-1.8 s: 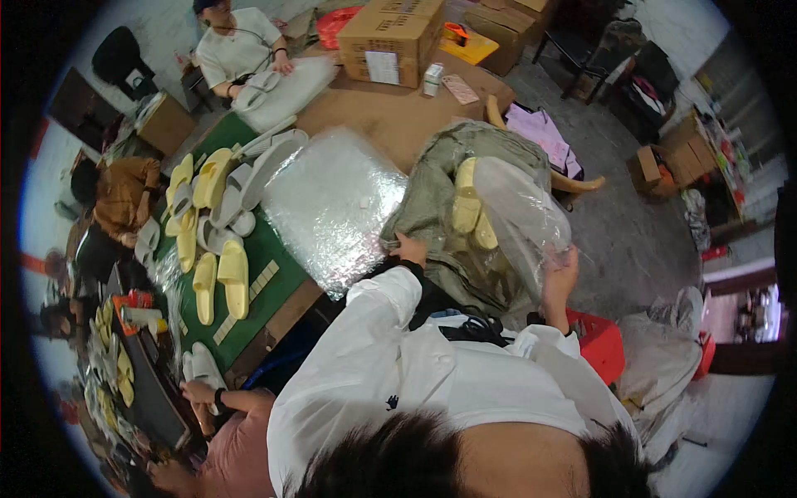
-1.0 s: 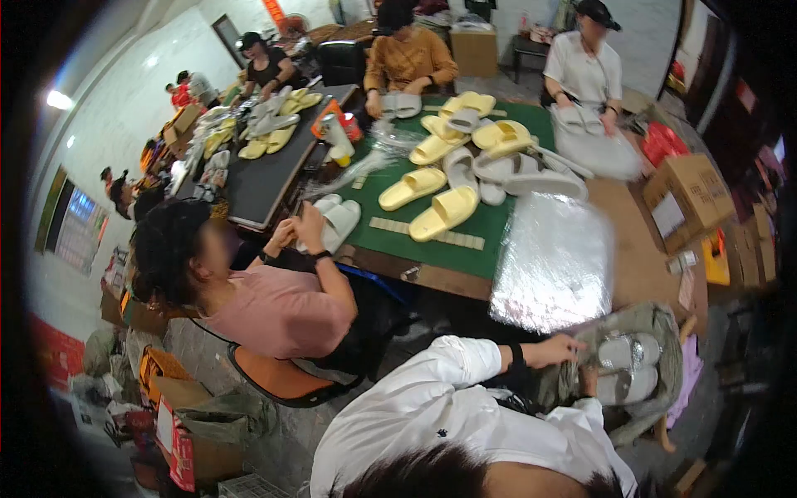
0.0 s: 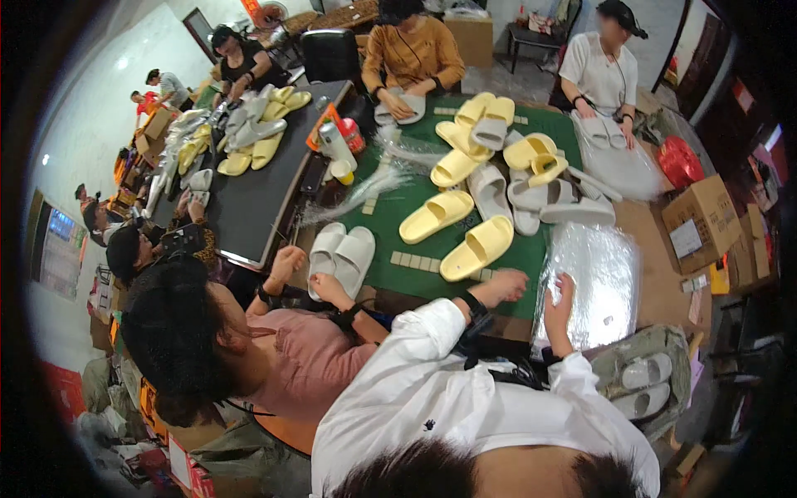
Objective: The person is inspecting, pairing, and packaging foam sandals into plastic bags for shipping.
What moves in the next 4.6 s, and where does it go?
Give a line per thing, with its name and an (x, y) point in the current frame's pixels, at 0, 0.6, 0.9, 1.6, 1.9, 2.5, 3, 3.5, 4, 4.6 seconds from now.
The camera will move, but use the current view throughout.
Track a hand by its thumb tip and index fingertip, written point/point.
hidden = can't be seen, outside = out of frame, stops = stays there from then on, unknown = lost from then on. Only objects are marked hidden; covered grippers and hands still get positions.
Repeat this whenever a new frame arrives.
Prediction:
pair of yellow foam sandals: (457, 233) (466, 234) (465, 231) (446, 230) (456, 224) (567, 272) (594, 284) (594, 283) (593, 281) (626, 301)
left hand: (521, 287)/(527, 282) (477, 229)/(456, 226) (489, 235)/(473, 230) (458, 225)/(450, 219) (464, 220)/(452, 218) (564, 269)/(565, 268) (585, 308)/(587, 293) (554, 350)/(559, 338) (555, 342)/(556, 338) (561, 338)/(569, 326)
right hand: (551, 291)/(559, 277) (547, 327)/(553, 313) (543, 334)/(548, 322) (532, 335)/(535, 325) (538, 334)/(540, 322) (582, 304)/(602, 279) (606, 300)/(611, 296) (575, 297)/(577, 283) (589, 283)/(591, 280) (624, 319)/(626, 311)

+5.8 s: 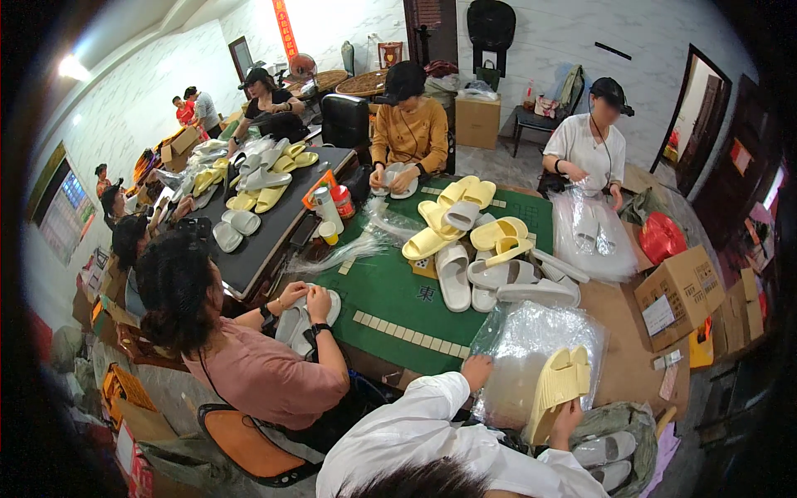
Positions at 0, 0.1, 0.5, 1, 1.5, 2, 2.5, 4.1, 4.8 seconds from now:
pair of yellow foam sandals: (559, 388) (557, 388) (553, 388) (555, 389) (570, 391) (563, 396) (550, 406) (554, 395) (556, 366)
clear plastic bag: (529, 361) (523, 361) (521, 362) (526, 363) (534, 363) (536, 365) (535, 365) (542, 368) (548, 356)
left hand: (486, 374)/(489, 367) (478, 373)/(478, 366) (489, 409)/(508, 393) (487, 408)/(508, 395) (512, 382)/(519, 374) (501, 402)/(508, 395) (507, 385)/(522, 376) (542, 409)/(548, 404) (537, 390)/(540, 355)
right hand: (569, 397)/(567, 391) (567, 395)/(566, 389) (563, 396)/(562, 389) (565, 398)/(562, 392) (579, 402)/(577, 395) (571, 409)/(571, 401) (559, 416)/(555, 414) (557, 405)/(559, 401) (556, 382)/(569, 372)

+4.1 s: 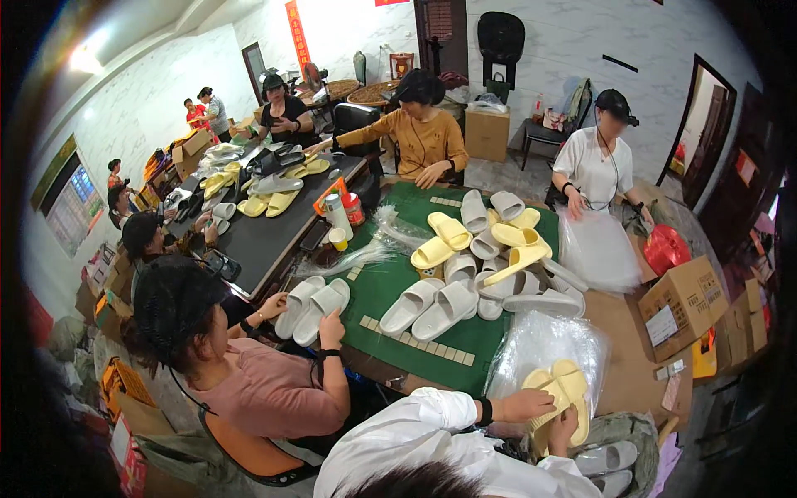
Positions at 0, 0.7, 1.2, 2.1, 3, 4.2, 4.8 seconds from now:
green woven sack: (616, 448) (616, 448) (616, 448) (616, 448) (616, 448) (593, 488) (600, 490)
pair of yellow foam sandals: (557, 401) (559, 373) (555, 359) (548, 338) (685, 479) outside outside
clear plastic bag: (545, 371) (551, 360) (545, 358) (551, 341) (678, 485) outside outside
left hand: (544, 413)/(550, 409) (540, 394)/(544, 360) (515, 383)/(522, 359) (522, 378)/(540, 371) (612, 423)/(615, 410) (573, 426)/(570, 427) (572, 437)/(571, 432)
right hand: (559, 412)/(562, 407) (559, 388)/(571, 378) (562, 368)/(572, 359) (537, 395)/(567, 357) outside outside outside

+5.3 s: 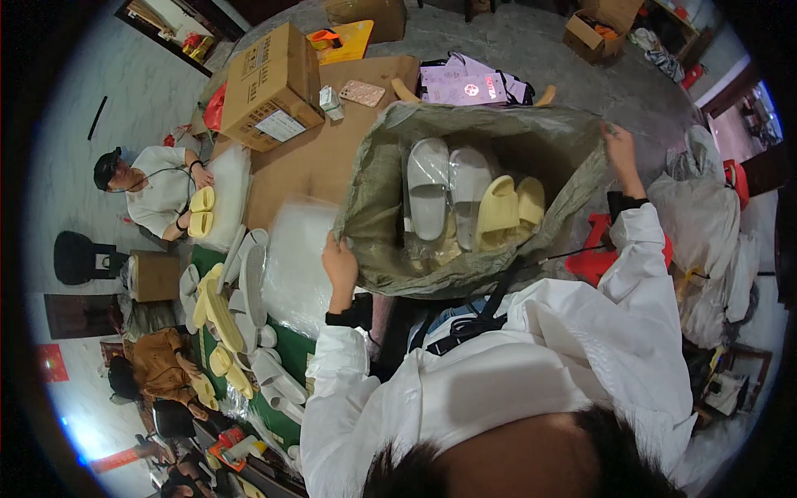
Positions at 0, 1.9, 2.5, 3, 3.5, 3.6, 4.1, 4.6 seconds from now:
green woven sack: (463, 199) (495, 239) (496, 227) (497, 242) (495, 227) (489, 215) (473, 209) (452, 204)
left hand: (341, 236)/(338, 229) (511, 292)/(482, 299) (481, 289)/(478, 274) (519, 283)/(508, 269) (515, 284)/(506, 283) (487, 292)/(480, 293) (413, 299)/(406, 293) (342, 224)/(338, 223)
right hand: (601, 128)/(601, 129) (514, 233)/(521, 227) (541, 258)/(539, 251) (552, 305)/(547, 293) (490, 168)/(496, 158) (496, 114)/(501, 108) (486, 59)/(490, 56) (436, 151)/(433, 125)

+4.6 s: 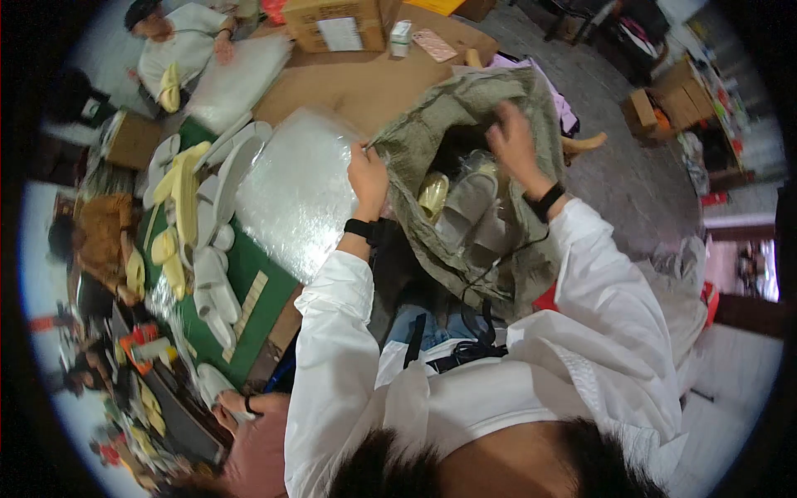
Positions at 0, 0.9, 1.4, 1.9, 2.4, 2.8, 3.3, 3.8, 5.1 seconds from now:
green woven sack: (473, 187) (487, 197) (487, 200) (486, 198) (478, 168) stops
pair of light gray foam sandals: (215, 296) (215, 296) (215, 296) (215, 296) (215, 296) (215, 296) (215, 296) (220, 293) (228, 270)
left hand: (372, 149)/(368, 146) (497, 255)/(507, 219) (488, 287)/(488, 283) (452, 309)/(458, 292) (327, 307)/(316, 289) (329, 305)/(320, 291) (289, 281)/(286, 278) (223, 284)/(229, 290) (238, 276)/(243, 272)
right hand: (495, 131)/(504, 108) (585, 186)/(599, 162) (548, 190)/(560, 162) (470, 273)/(470, 251) (338, 322)/(326, 301) (342, 270)/(332, 253) (342, 258)/(332, 252) (334, 255)/(330, 251) (306, 261)/(302, 246)

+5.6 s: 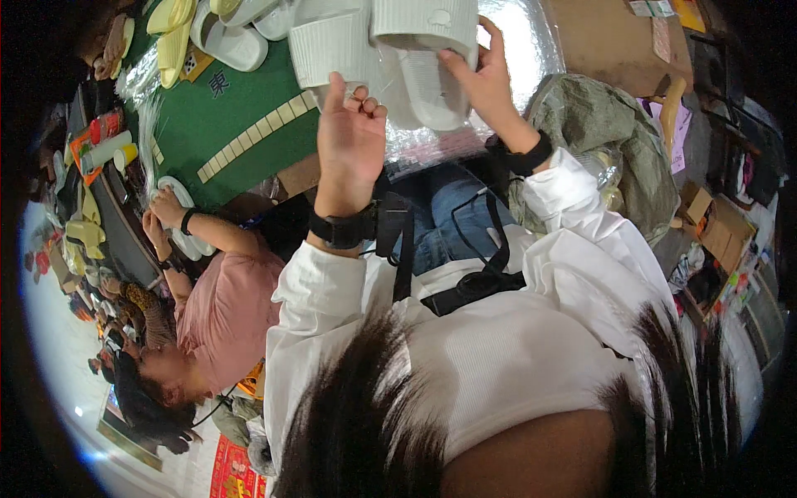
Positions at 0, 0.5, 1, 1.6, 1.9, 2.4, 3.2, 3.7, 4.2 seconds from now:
pair of light gray foam sandals: (386, 50) (450, 67) (439, 66) (468, 84) (514, 170) (515, 199) (506, 161) (513, 139) (531, 119)
left hand: (332, 83)/(348, 83) (429, 141)/(427, 135) (411, 160)/(418, 147) (440, 142)/(443, 122) (442, 139)/(445, 117) (441, 117)/(450, 94) (432, 91)/(428, 88) (445, 105)/(442, 90) (434, 82)/(428, 79)
right hand: (444, 57)/(473, 20) (483, 82)/(486, 68) (441, 71)/(453, 57) (517, 106)/(510, 76) (555, 190)/(544, 180) (537, 205)/(525, 190) (526, 152)/(513, 145) (546, 139)/(536, 136) (569, 119)/(560, 115)

